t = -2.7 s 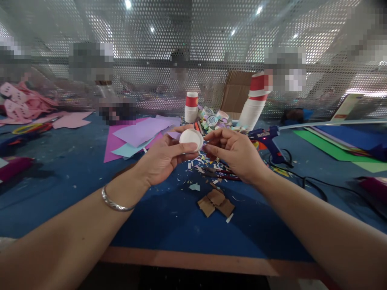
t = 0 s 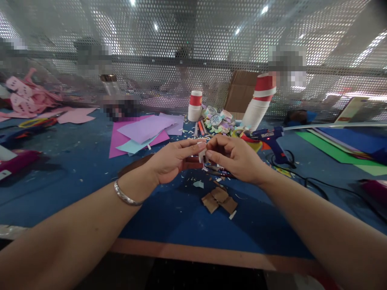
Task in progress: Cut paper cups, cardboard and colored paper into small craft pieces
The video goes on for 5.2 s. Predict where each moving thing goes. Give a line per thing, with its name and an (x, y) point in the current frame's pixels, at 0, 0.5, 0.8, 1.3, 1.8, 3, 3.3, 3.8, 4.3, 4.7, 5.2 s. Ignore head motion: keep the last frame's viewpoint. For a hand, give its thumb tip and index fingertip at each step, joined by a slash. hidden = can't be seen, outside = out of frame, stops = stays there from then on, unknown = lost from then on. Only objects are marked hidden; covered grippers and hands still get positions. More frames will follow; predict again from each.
white paper cup base with purple tabs: (202, 150) (200, 149) (197, 140) (196, 143) (197, 138) (201, 141) (199, 143) (191, 152) (187, 154) hidden hidden
small light blue paper piece: hidden hidden hidden hidden hidden hidden hidden (173, 167) (182, 161) (191, 156) (203, 148)
left hand: (209, 145)/(210, 145) (205, 144)/(207, 140) (195, 138)/(190, 126) (202, 142)/(200, 137) (200, 136)/(197, 134) (205, 142)/(200, 139) (207, 140)/(203, 141) (194, 144)/(190, 140) (177, 171)/(175, 164) (205, 153)/(205, 147) (204, 147)/(201, 147)
right hand: (205, 156)/(211, 157) (204, 152)/(207, 156) (205, 143)/(211, 150) (203, 141)/(210, 151) (204, 144)/(211, 150) (208, 146)/(207, 141) (204, 148)/(209, 147) (211, 148)/(216, 152) (210, 154)/(216, 158) (218, 157)/(223, 160) (222, 178)/(226, 176)

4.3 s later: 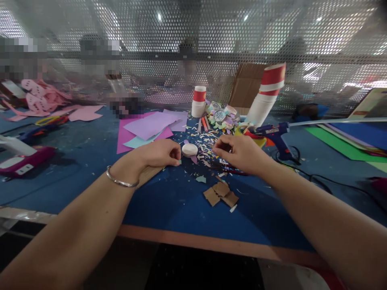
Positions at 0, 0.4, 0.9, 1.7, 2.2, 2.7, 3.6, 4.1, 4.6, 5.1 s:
small light blue paper piece: (185, 157) (193, 152) (205, 145) (205, 149) (207, 143) (201, 138) (198, 132) (198, 132) (199, 132) (204, 140)
dark red scissors: (230, 170) (230, 170) (225, 166) (229, 162) (220, 155) (220, 146) stops
left hand: (180, 166)/(178, 160) (206, 149)/(207, 144) (206, 144)/(203, 144) (207, 150)/(204, 148) (210, 144)/(204, 143) (204, 139)/(199, 137) (196, 131)/(195, 134) (196, 131)/(193, 132) (198, 134)/(195, 131) (209, 141)/(203, 142)
right hand: (212, 151)/(218, 154) (220, 153)/(225, 157) (224, 174)/(228, 172) (227, 155)/(231, 159) (214, 145)/(219, 151) (219, 135)/(224, 152) (216, 138)/(222, 155) (216, 138)/(222, 156) (216, 138)/(221, 155) (217, 137)/(225, 157)

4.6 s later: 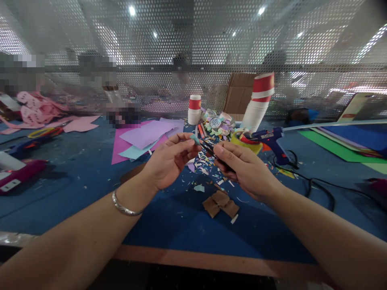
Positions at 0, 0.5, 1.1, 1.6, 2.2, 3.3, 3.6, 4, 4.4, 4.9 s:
small light blue paper piece: (195, 139) (201, 147) (204, 150) (206, 151) hidden (198, 179) stops
dark red scissors: (215, 154) (215, 154) (213, 154) (213, 154) (218, 149) (224, 165) (225, 166) (224, 167) stops
left hand: (195, 141)/(192, 139) (206, 148)/(200, 149) (209, 151)/(200, 152) (211, 152)/(202, 155) (214, 161)/(208, 149) (205, 177)/(208, 178) (203, 185)/(210, 188) (200, 185)/(208, 178) (203, 182)/(205, 175) (196, 159)/(201, 159)
right hand: (213, 145)/(219, 162) (213, 143)/(223, 164) (211, 147)/(218, 164) (210, 147)/(219, 164) (207, 153)/(215, 157) (219, 167)/(223, 169) (220, 169)/(223, 168) (220, 170)/(223, 169) stops

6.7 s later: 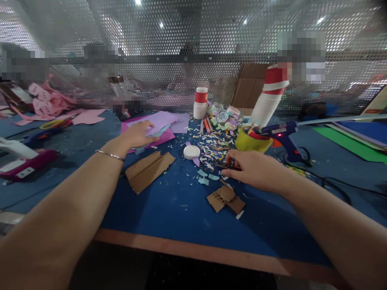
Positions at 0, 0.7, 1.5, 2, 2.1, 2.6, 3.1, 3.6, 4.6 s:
dark red scissors: (229, 165) hidden hidden hidden hidden (243, 173) stops
light blue paper sheet: (148, 142) (162, 118) (163, 107) (173, 120) (180, 119) (215, 128) (218, 208) (215, 210) (219, 204)
pile of small cardboard pieces: (226, 199) (226, 199) (213, 186) (211, 185) (211, 184) (219, 180) stops
left hand: (158, 139)/(153, 127) (153, 124)/(152, 122) (163, 101)/(169, 97) (175, 112)/(182, 105) (177, 113)/(183, 110) (189, 127)/(197, 126) (199, 229)/(212, 222) (195, 239)/(198, 238) (197, 212)/(185, 217)
right hand: (224, 170)/(229, 165) (226, 164)/(236, 161) (216, 191)/(215, 176) (213, 189)/(214, 185) (214, 184)/(216, 182) (240, 136)/(246, 110) (266, 235)/(251, 229) (254, 233)/(247, 238) (253, 208)/(258, 217)

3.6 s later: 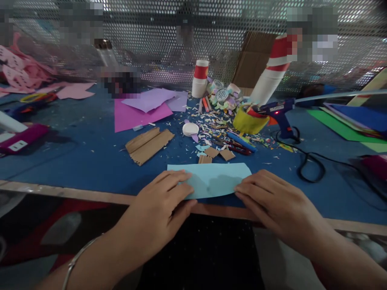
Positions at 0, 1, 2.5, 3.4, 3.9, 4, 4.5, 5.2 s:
light blue paper sheet: (210, 180) (214, 175) (208, 173) (207, 172) (208, 173) (209, 172) (211, 172) (207, 172)
left hand: (193, 198)/(195, 197) (195, 179)/(183, 183) (182, 175)/(169, 184) (183, 172)/(164, 185) (181, 173)/(175, 167) (178, 173)/(185, 167) (181, 178)/(209, 182) (196, 194)/(206, 190)
right hand: (243, 192)/(236, 197) (243, 175)/(247, 182) (240, 173)/(245, 179) (241, 172)/(245, 179) (239, 173)/(245, 179) (239, 173)/(244, 179) (239, 172)/(243, 178) (231, 194)/(218, 182)

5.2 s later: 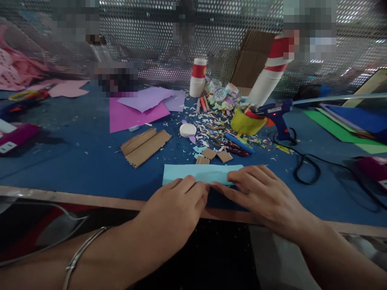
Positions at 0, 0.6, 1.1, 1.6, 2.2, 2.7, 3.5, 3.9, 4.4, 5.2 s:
light blue paper sheet: (204, 175) (207, 175) (207, 175) (206, 175) (207, 175) (207, 176) (211, 162) (213, 144) (202, 126) (192, 171)
left hand: (193, 198)/(203, 193) (188, 195)/(205, 185) (175, 193)/(200, 183) (141, 207)/(166, 187) (147, 206)/(169, 186) (146, 204)/(169, 188) (140, 200)/(157, 187) (201, 149)/(192, 115) (213, 143)/(208, 134) (186, 187)/(202, 158)
right hand: (228, 197)/(215, 185) (252, 196)/(231, 185) (268, 194)/(242, 183) (269, 194)/(241, 184) (272, 189)/(251, 180) (259, 188)/(252, 184) (266, 157)/(270, 165) (262, 136)/(265, 144) (260, 106)/(257, 105) (251, 151)/(254, 157)

